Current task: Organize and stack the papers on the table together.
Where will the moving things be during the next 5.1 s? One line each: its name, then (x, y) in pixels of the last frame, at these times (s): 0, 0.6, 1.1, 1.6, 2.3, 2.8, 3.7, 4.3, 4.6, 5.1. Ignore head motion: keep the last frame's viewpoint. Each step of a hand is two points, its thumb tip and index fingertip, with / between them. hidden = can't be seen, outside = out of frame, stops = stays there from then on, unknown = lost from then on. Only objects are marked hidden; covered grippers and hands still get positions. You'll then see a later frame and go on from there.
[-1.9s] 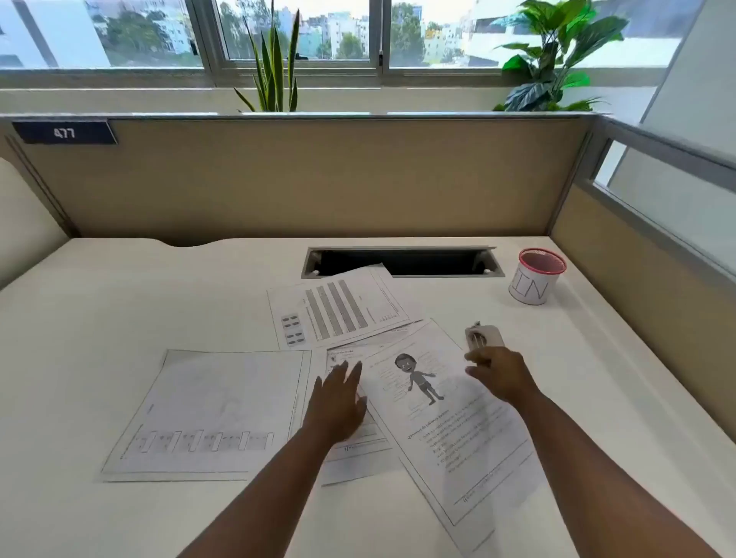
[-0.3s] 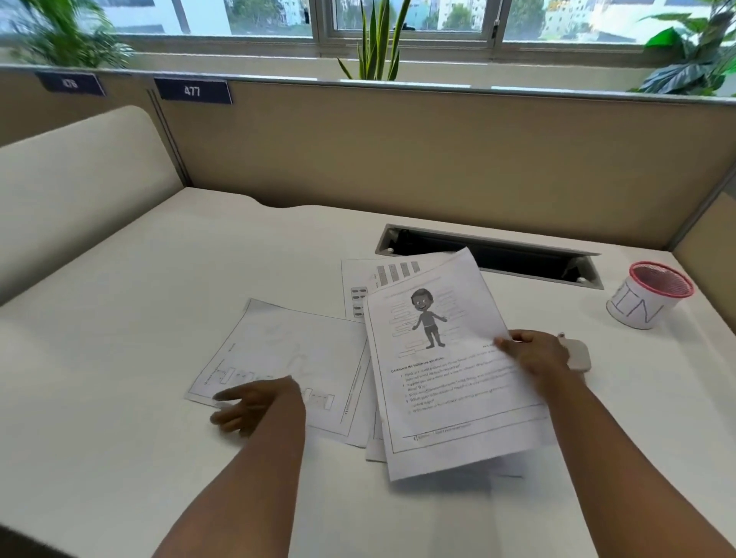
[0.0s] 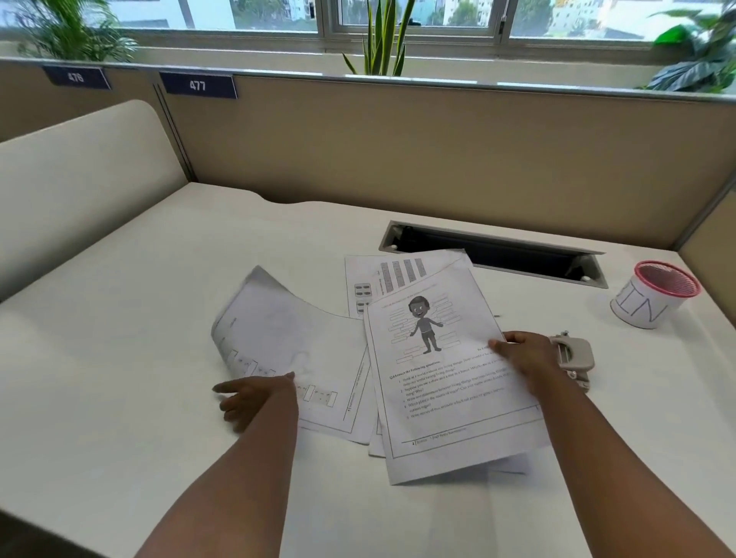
worksheet with cartoon boy: (446, 366) (430, 338) (376, 384) (365, 390) (370, 393) (386, 388) hidden hidden hidden hidden
worksheet with a row of boxes: (293, 354) (322, 346) hidden hidden hidden hidden hidden hidden hidden hidden
mathematics question worksheet: (443, 451) (443, 451) (443, 451) (456, 363) (477, 374) (547, 289) (407, 324) (385, 332) (379, 317) (380, 316)
worksheet with four gray stripes: (397, 276) (397, 276) (397, 276) (397, 276) (397, 276) (397, 276) (397, 276) (397, 276) (421, 250) (435, 283)
left hand: (285, 373)/(220, 397) (285, 315)/(289, 311) (321, 325)/(335, 341) (325, 360)/(321, 356) (329, 360)/(327, 361) (340, 356)/(332, 358) (325, 315)/(333, 349) (333, 347)/(331, 349) (326, 338)/(324, 340) (322, 334)/(318, 338)
right hand: (487, 341)/(494, 338) (480, 321)/(482, 320) (423, 360)/(427, 361) (459, 378)/(508, 378) (518, 352)/(549, 355) (611, 255)/(606, 257) (443, 343)/(449, 346) (464, 311)/(464, 309) (442, 318)/(444, 295) (451, 314)/(470, 293)

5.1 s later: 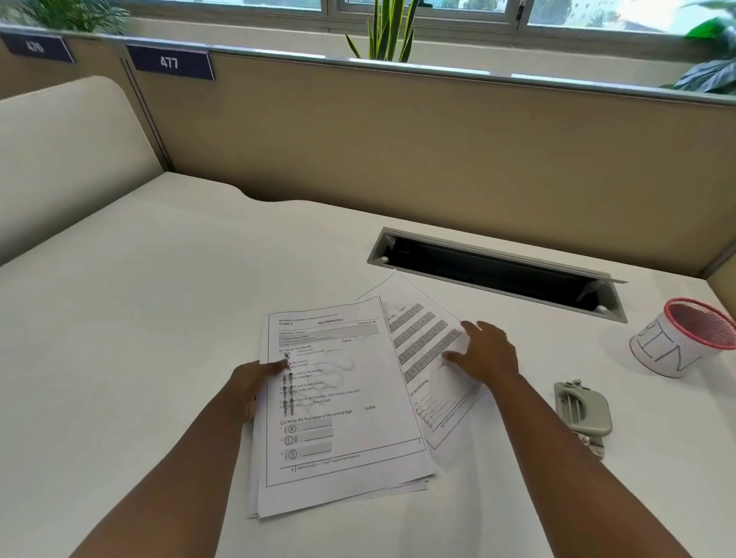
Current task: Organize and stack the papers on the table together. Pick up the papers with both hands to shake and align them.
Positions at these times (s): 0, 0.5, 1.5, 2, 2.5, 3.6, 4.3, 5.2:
mathematics question worksheet: (338, 396) (339, 397) (339, 426) hidden hidden hidden hidden hidden
worksheet with four gray stripes: (416, 351) (426, 357) (385, 342) (368, 387) (400, 357) (459, 324) (462, 355) (435, 301)
left hand: (291, 366)/(287, 368) (291, 367)/(289, 370) (273, 343)/(287, 361) (305, 352)/(306, 349) (344, 290)/(362, 287) (409, 284)/(415, 274) (414, 300)/(419, 281) (383, 284)/(384, 276)
right hand: (443, 350)/(467, 323) (445, 366)/(487, 351) (455, 342)/(457, 343) (423, 383)/(434, 383) (450, 360)/(436, 347) (518, 326)/(516, 314) (510, 342)/(509, 332) (506, 364)/(490, 366)

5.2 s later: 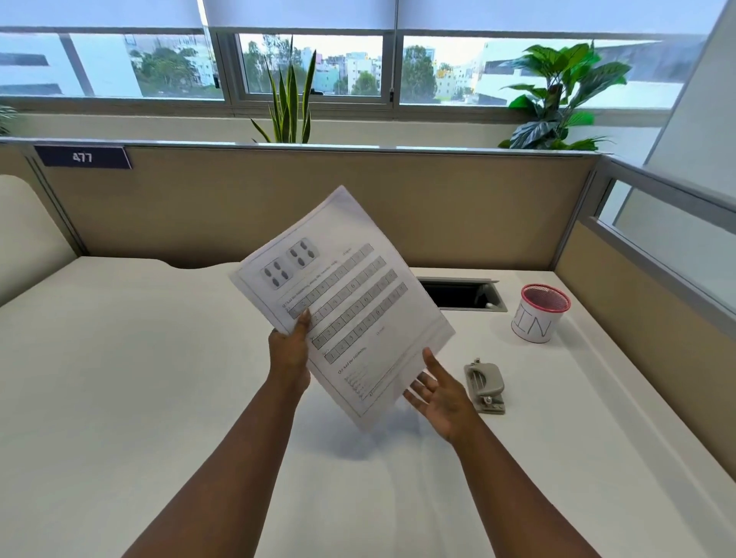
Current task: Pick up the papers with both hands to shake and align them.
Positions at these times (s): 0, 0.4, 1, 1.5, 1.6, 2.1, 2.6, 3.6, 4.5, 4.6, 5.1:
worksheet with four gray stripes: (347, 307) (346, 312) (368, 324) (373, 340) (374, 333) (377, 344) (365, 334) (378, 313) (380, 326) (373, 320) (363, 314)
left hand: (311, 309)/(311, 302) (314, 326)/(308, 313) (307, 331)/(306, 326) (317, 354)/(317, 348) (318, 349)/(317, 340) (320, 358)/(316, 347) (313, 344)/(316, 342) (327, 325)/(333, 318) (336, 333)/(340, 329) (331, 328)/(336, 323) (335, 334)/(331, 323)
right hand: (413, 349)/(407, 359) (413, 363)/(417, 357) (442, 337)/(444, 331) (432, 362)/(437, 352) (433, 359)/(440, 350) (435, 377)/(442, 364) (436, 357)/(466, 365) (419, 332)/(420, 329) (418, 348)/(424, 336) (419, 344)/(438, 327) (400, 363)/(409, 356)

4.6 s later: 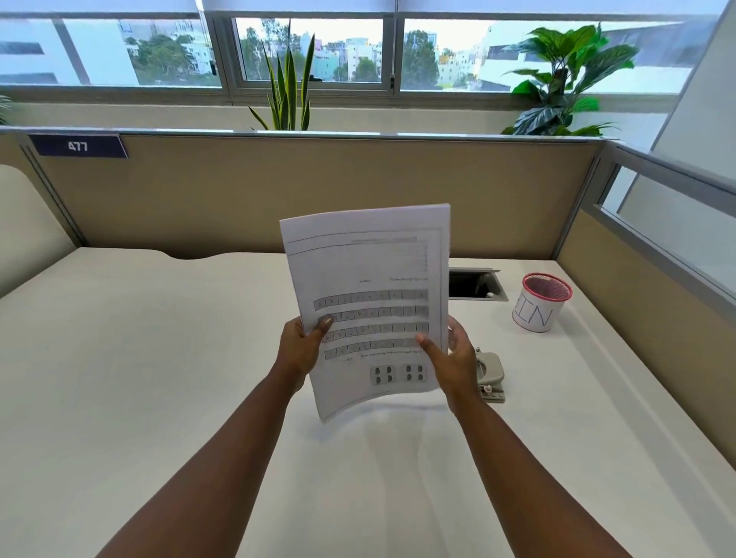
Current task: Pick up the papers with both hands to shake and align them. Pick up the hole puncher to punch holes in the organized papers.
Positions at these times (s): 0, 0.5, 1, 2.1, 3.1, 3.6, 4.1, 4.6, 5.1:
worksheet with four gray stripes: (371, 308) (361, 303) (369, 319) (352, 342) (384, 375) (382, 392) (383, 393) (381, 388) (382, 386)
gray hole puncher: (489, 376) (489, 376) (489, 376) (489, 376) (489, 376) (489, 376) (481, 378) (482, 375) (458, 375)
left hand: (329, 316)/(334, 312) (334, 323)/(329, 312) (279, 315)/(283, 308) (296, 353)/(292, 348) (319, 355)/(317, 368) (342, 370)/(344, 376) stops
right hand: (418, 333)/(437, 316) (399, 351)/(408, 344) (436, 336)/(443, 330) (435, 366)/(437, 366) (421, 375)/(417, 364) (418, 387)/(421, 377) (470, 335)/(472, 342) (483, 361)/(485, 377) (460, 365)/(457, 368)

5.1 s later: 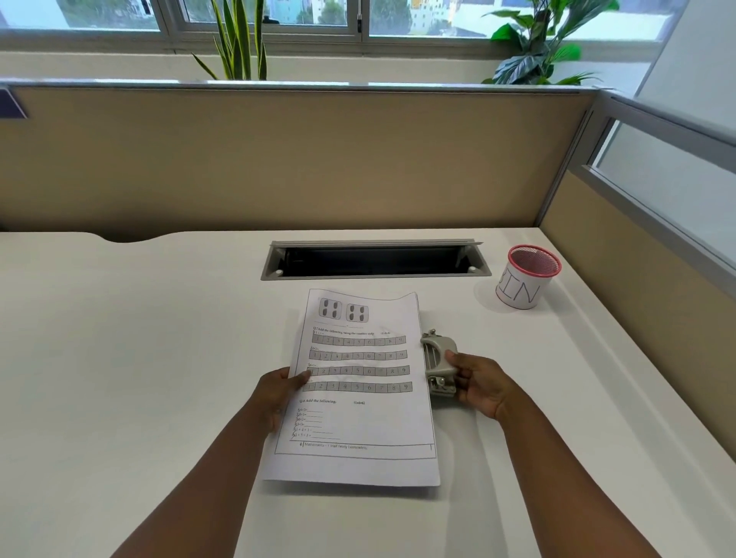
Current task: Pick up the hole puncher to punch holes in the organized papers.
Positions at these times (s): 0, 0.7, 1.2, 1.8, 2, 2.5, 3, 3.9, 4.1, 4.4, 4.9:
gray hole puncher: (440, 364) (445, 366) (442, 367) (443, 368) (440, 368) (438, 368) (434, 375) (426, 371) stops
right hand: (442, 356)/(440, 361) (449, 360)/(448, 364) (446, 360)/(444, 363) (445, 360)/(443, 364) (441, 360)/(439, 364) (436, 361)/(433, 357) (429, 366)/(426, 365) (419, 363)/(416, 360) (419, 363)/(417, 361) (420, 361)/(418, 359) (420, 359)/(419, 365)

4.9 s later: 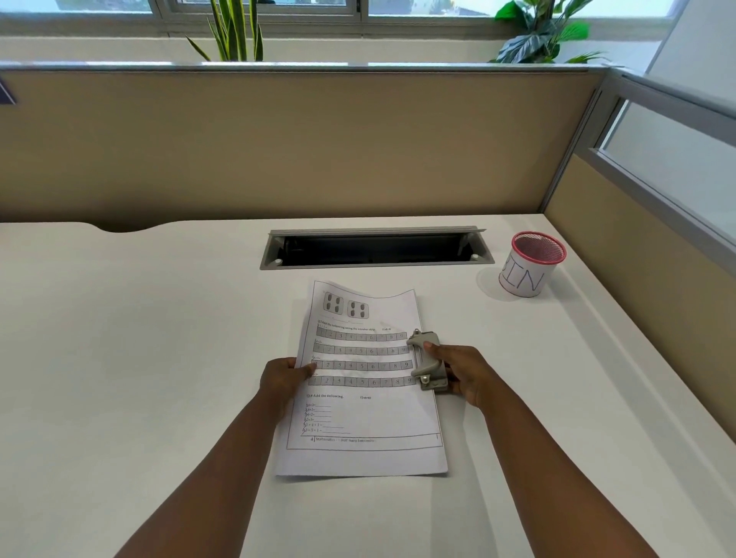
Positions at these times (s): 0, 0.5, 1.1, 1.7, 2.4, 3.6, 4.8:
left hand: (317, 367)/(317, 373) (312, 355)/(296, 331) (323, 367)/(292, 360) (383, 408)/(367, 339) (385, 410)/(373, 338) stops
right hand: (421, 348)/(421, 355) (422, 348)/(424, 355) (418, 343)/(431, 359) (418, 347)/(447, 366) (438, 314)/(443, 333) (434, 320)/(445, 321) (429, 313)/(441, 316)

